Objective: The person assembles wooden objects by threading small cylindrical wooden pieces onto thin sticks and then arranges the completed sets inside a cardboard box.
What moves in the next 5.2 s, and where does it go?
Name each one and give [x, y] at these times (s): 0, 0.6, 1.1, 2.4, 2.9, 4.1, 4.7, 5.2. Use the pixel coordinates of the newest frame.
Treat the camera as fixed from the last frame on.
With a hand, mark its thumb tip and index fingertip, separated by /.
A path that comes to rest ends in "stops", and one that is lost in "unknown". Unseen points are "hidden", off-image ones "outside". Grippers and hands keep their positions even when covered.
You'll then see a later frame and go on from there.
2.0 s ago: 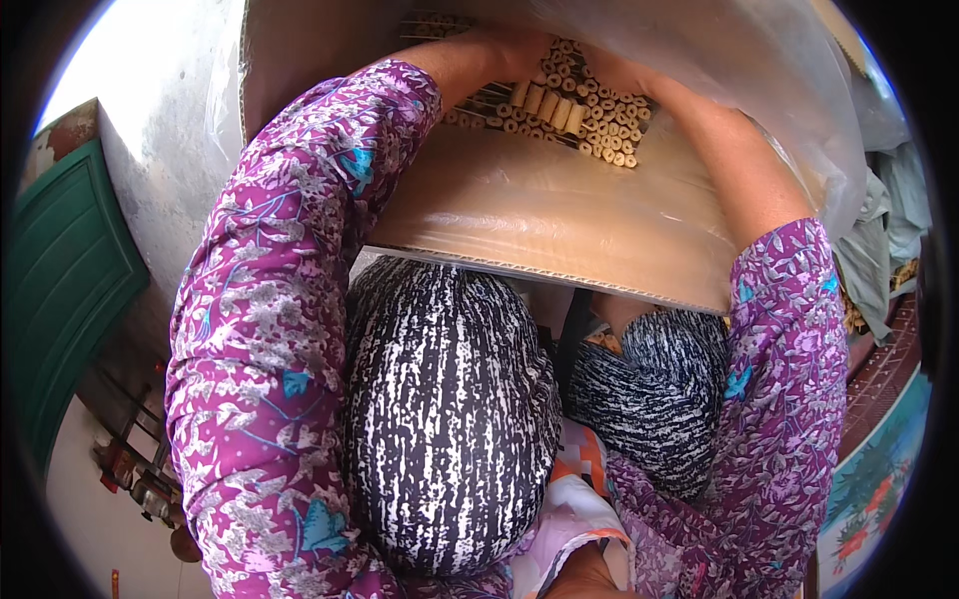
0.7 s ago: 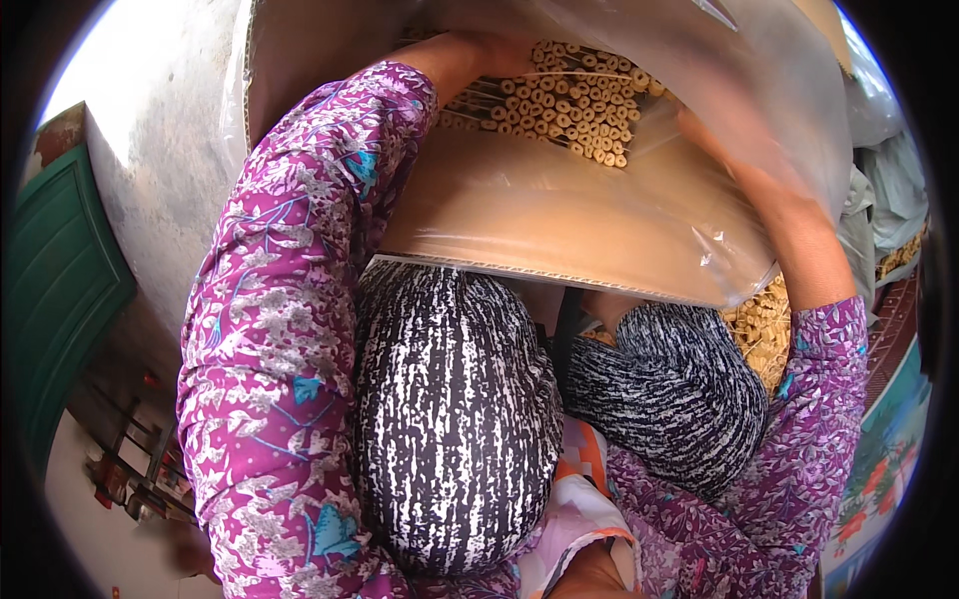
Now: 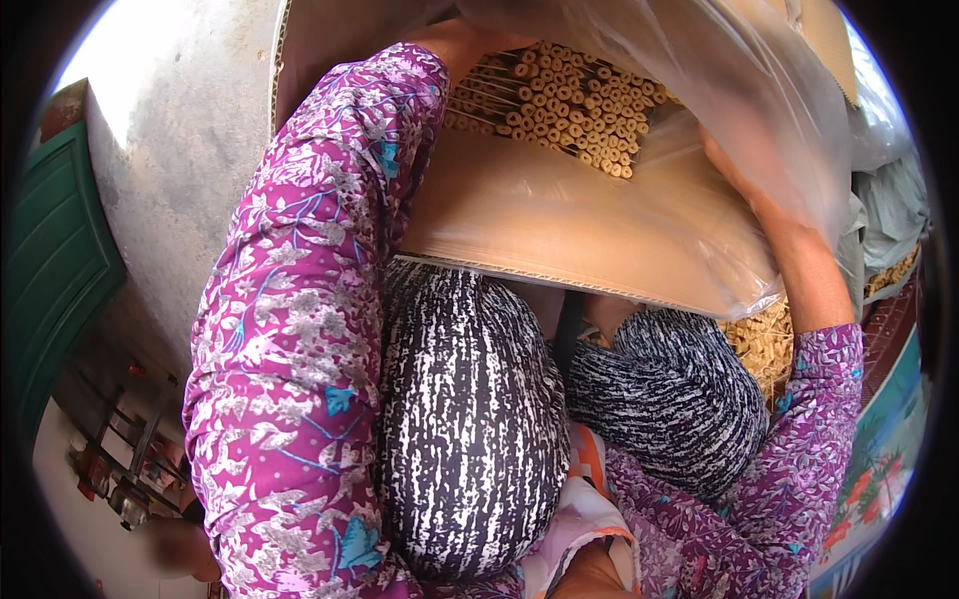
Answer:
cardboard box lined with plastic: [554, 157] [554, 157] [554, 157] [554, 157] [554, 157] [612, 173] [594, 127] [593, 143]
clear plastic liner bag: [749, 90] [699, 108] [684, 102] [684, 102] [690, 104] [764, 168] [754, 152] [722, 183]
left hand: [539, 52]/[542, 29] [546, 74]/[545, 52] [540, 81]/[547, 67] [537, 83]/[559, 60] [565, 77]/[592, 48] [536, 83]/[562, 56] [544, 81]/[567, 57] [537, 77]/[560, 52]
right hand: [712, 112]/[710, 95] [597, 50]/[591, 29] [582, 44]/[579, 21] [578, 65]/[573, 34] [666, 171]/[655, 137] [824, 91]/[825, 84] [770, 87]/[760, 85] [711, 108]/[704, 94]

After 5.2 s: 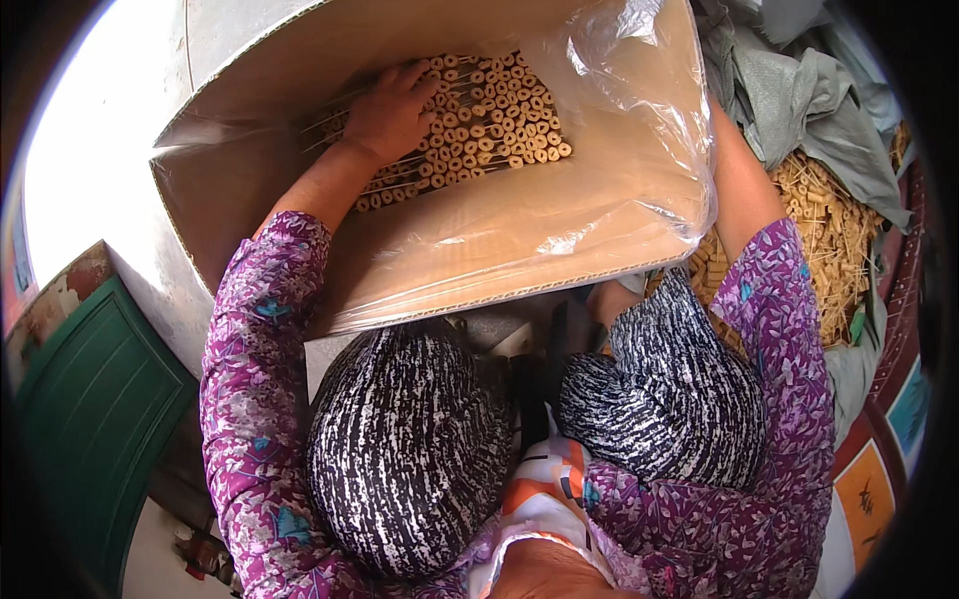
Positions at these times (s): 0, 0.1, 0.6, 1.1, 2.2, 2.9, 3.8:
left hand: [427, 116]/[434, 81] [425, 115]/[434, 80] [435, 188]/[456, 128] [410, 185]/[438, 139] [430, 171]/[453, 117] [374, 126]/[366, 117] [581, 364]/[608, 298]
right hand: [593, 41]/[582, 32] [588, 51]/[579, 41] [580, 79]/[576, 66] [596, 117]/[594, 99] [595, 150]/[589, 131] [593, 157]/[586, 132] [571, 182]/[566, 176]

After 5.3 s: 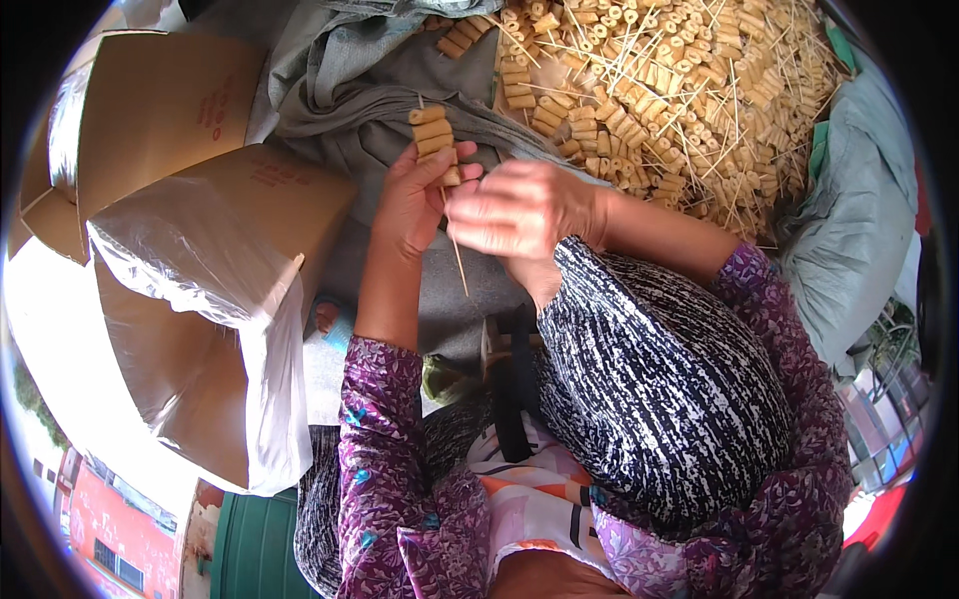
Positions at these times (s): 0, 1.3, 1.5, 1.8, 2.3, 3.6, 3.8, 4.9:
bunch of sticks threaded with wooden cylinders: [436, 147] [412, 148] [417, 150] [406, 160] [414, 159] [379, 143] [362, 151] [398, 155]
stick threaded with wooden cylinders: hidden hidden hidden [512, 84] [510, 68] [435, 154] [433, 133] hidden
left hand: [440, 153]/[448, 135] [392, 148]/[413, 128] [382, 143]/[416, 125] [395, 153]/[406, 133] [410, 157]/[409, 126] [374, 136]/[373, 113] [323, 149]/[355, 115] [377, 148]/[395, 123]
right hand: [491, 224]/[475, 216] [472, 236]/[437, 234] [484, 240]/[446, 232] [490, 178]/[466, 171] [503, 100]/[522, 71] [463, 178]/[434, 130] [457, 173]/[448, 120] [572, 94]/[551, 67]

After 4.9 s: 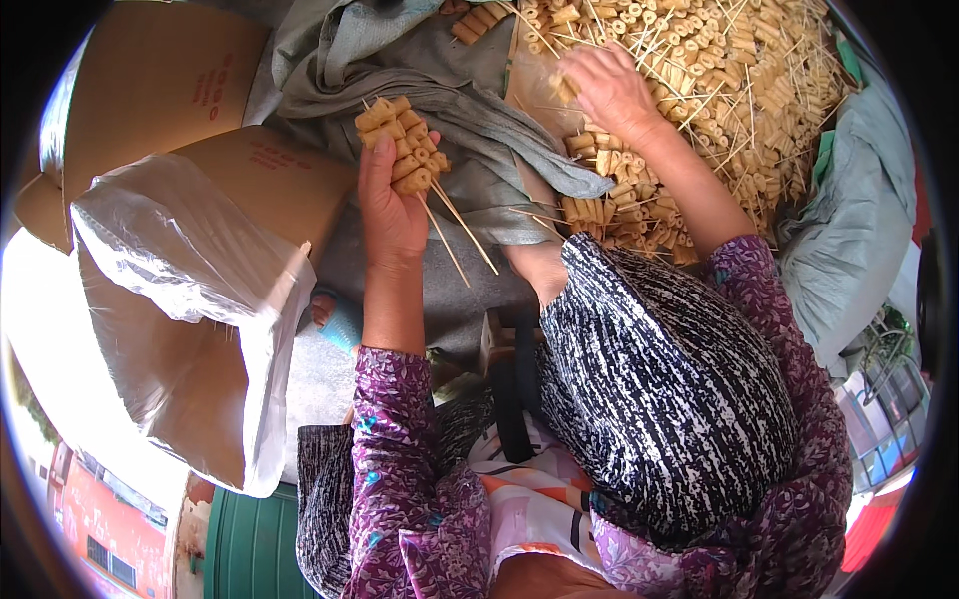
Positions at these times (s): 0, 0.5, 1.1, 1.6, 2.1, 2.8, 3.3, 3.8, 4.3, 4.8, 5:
clear plastic liner bag: [202, 255] [202, 255] [202, 255] [202, 255] [202, 255] [202, 255] [202, 255] [202, 255] [202, 255] [202, 255] [204, 196]
bunch of sticks threaded with wooden cylinders: [402, 145] [397, 128] [401, 78] [452, 119] [379, 147] [390, 145] [395, 141] [418, 130] [210, 294] [124, 525] [172, 485]
stick threaded with wooden cylinders: [566, 85] [448, 76] hidden hidden hidden hidden hidden hidden hidden hidden hidden
stick threaded with wooden cylinders: hidden hidden hidden hidden hidden [546, 75] [435, 84] hidden hidden hidden hidden
left hand: [381, 138]/[400, 113] [374, 130]/[395, 88] [372, 122]/[375, 74] [400, 125]/[394, 93] [321, 153]/[368, 107] [334, 150]/[378, 108] [367, 150]/[386, 89] [388, 153]/[420, 83] [516, 76]/outside [105, 521]/[99, 412] [197, 358]/[213, 296]
right hand: [580, 89]/[560, 61] [453, 68]/[427, 57] [393, 65]/[372, 55] [452, 99]/[432, 74] [597, 117]/[585, 84] [542, 68]/[544, 22] [427, 42]/[413, 35] [437, 56]/[416, 47] [544, 37]/[442, 12] [229, 375]/[197, 385] [183, 273]/[141, 284]

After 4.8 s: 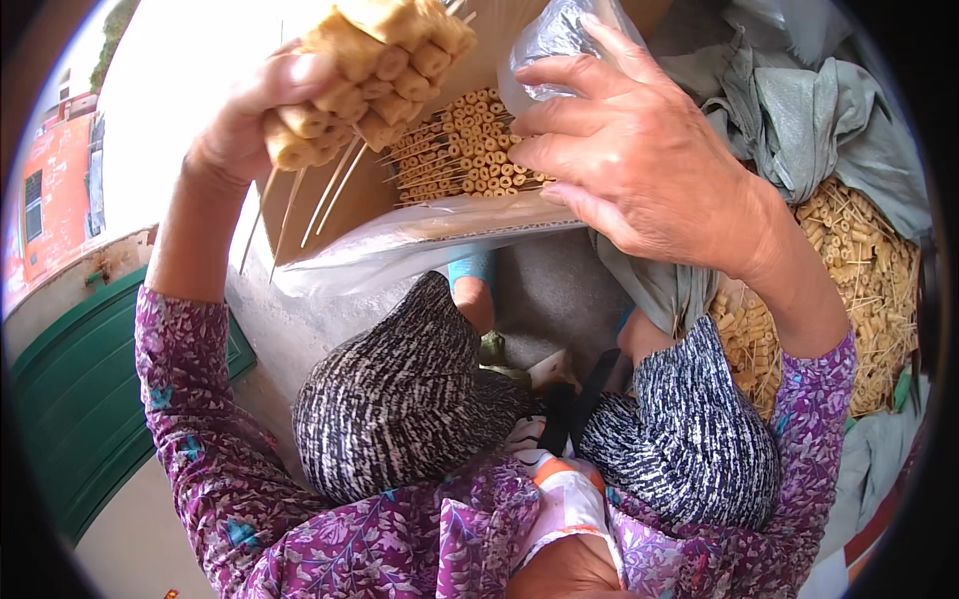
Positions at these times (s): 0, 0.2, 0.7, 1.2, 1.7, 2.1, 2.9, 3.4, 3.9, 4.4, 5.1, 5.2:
cardboard box lined with plastic: [450, 142] [450, 142] [490, 193] [495, 196] [499, 202] [496, 198] [494, 197] [490, 200] [495, 199] [515, 139] stops
clear plastic liner bag: [562, 60] [585, 100] [591, 121] [591, 123] [592, 133] [588, 127] [594, 123] [594, 126] [599, 133] [577, 113] stops
bunch of sticks threaded with wooden cylinders: [367, 78] [456, 137] [566, 173] [563, 171] [543, 175] [543, 175] [543, 175] [543, 175] [543, 175] hidden hidden hidden
left hand: [323, 55]/[396, 51] [498, 138]/[501, 132] [597, 190]/[588, 148] [571, 200]/[568, 171] [577, 135]/[576, 121] [543, 170]/[562, 137] [546, 158]/[565, 141] [589, 152]/[596, 134] [586, 146]/[593, 138] [511, 153]/[516, 140] [665, 387]/[717, 359] [691, 348]/[729, 306]
right hand: [586, 169]/[563, 147] [650, 126]/[639, 99] [682, 163]/[658, 136] [670, 151]/[638, 123] [668, 153]/[634, 123] [664, 161]/[633, 130] [668, 162]/[639, 131] [664, 164]/[631, 134] [665, 167]/[639, 135] [789, 189]/[788, 169] [761, 272]/[760, 263] [773, 294]/[772, 287]

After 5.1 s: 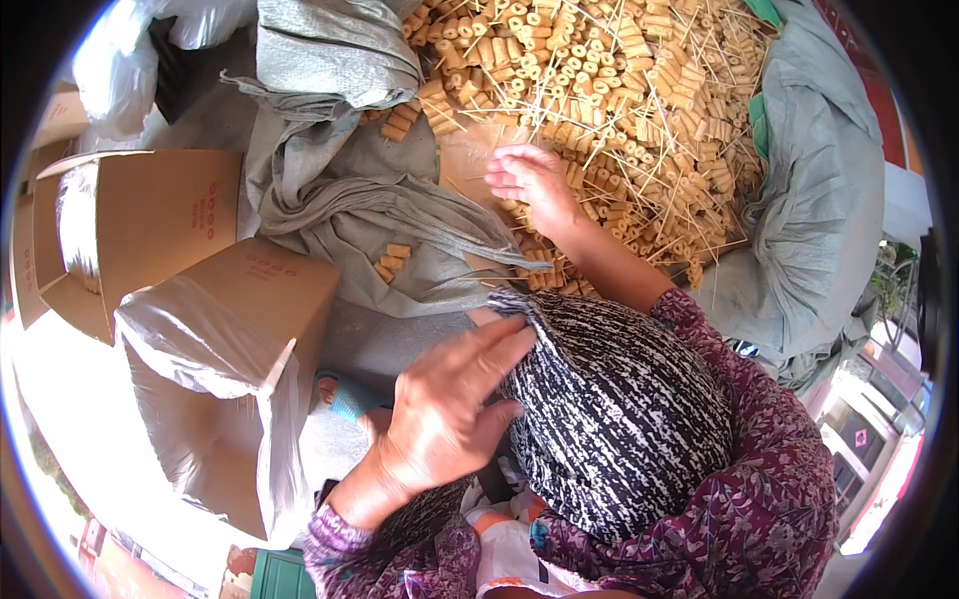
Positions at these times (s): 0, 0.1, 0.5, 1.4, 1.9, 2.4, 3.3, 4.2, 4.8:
small bunch of sticks threaded with wooden cylinders: hidden hidden [544, 63] [506, 65] [532, 72] [451, 173] [444, 186] [413, 210] [401, 196]
left hand: [514, 412]/[523, 341] [491, 364]/[479, 282] [435, 273]/[429, 244] [412, 272]/[409, 254] [405, 269]/[404, 252] [409, 232]/[402, 214] [367, 218]/[370, 201] [375, 211]/[372, 195] [384, 215]/[381, 193]
right hand: [504, 162]/[495, 157] [535, 160]/[529, 154] [536, 114]/[531, 117] [506, 99]/[501, 104] [521, 104]/[497, 100] [473, 230]/[458, 244] [508, 256]/[491, 269] [469, 260]/[461, 277] [446, 246]/[441, 264]

